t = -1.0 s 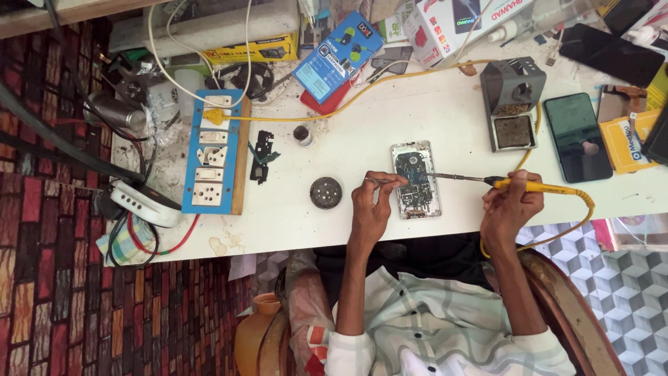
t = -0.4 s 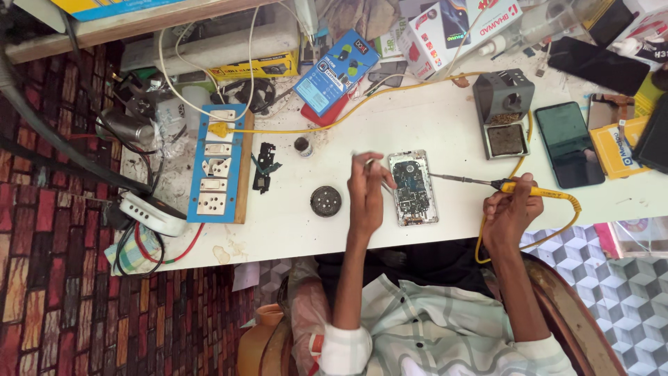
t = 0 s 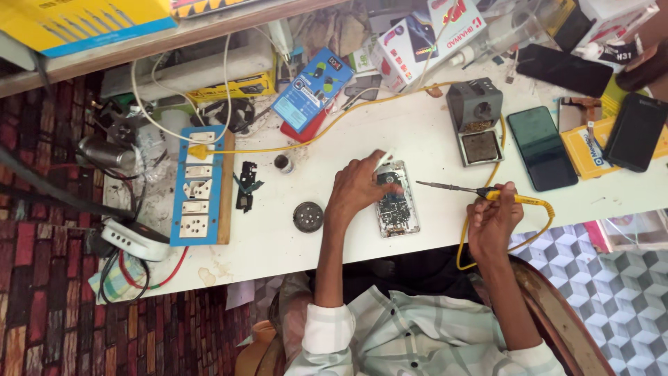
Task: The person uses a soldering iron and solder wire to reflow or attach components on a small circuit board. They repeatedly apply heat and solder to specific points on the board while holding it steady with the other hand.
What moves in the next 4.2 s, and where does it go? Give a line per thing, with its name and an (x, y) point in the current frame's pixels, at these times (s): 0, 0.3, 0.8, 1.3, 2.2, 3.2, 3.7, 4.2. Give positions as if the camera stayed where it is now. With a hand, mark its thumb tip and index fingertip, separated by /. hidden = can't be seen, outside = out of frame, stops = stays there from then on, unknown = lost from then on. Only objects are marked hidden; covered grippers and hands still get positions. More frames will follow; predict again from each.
opened phone with exposed circuit board: (396, 200) (396, 205) (386, 224) (389, 224) (384, 207) stops
yellow soldering iron: (491, 193) (487, 193) (471, 202) (483, 203) (479, 210) stops
thin metal tweezers: (382, 162) (376, 173) (345, 210) (364, 206) (350, 204) (348, 212) stops
left hand: (400, 194)/(383, 159) (396, 202)/(370, 167) (369, 218)/(331, 221) (374, 224)/(356, 206) (352, 204)/(361, 191) (355, 212)/(362, 203) stops
right hand: (513, 186)/(496, 192) (514, 187)/(495, 190) (491, 188)/(484, 198) (510, 194)/(497, 201) (488, 199)/(486, 209) (492, 197)/(488, 208) (489, 200)/(491, 210) (486, 197)/(489, 210)

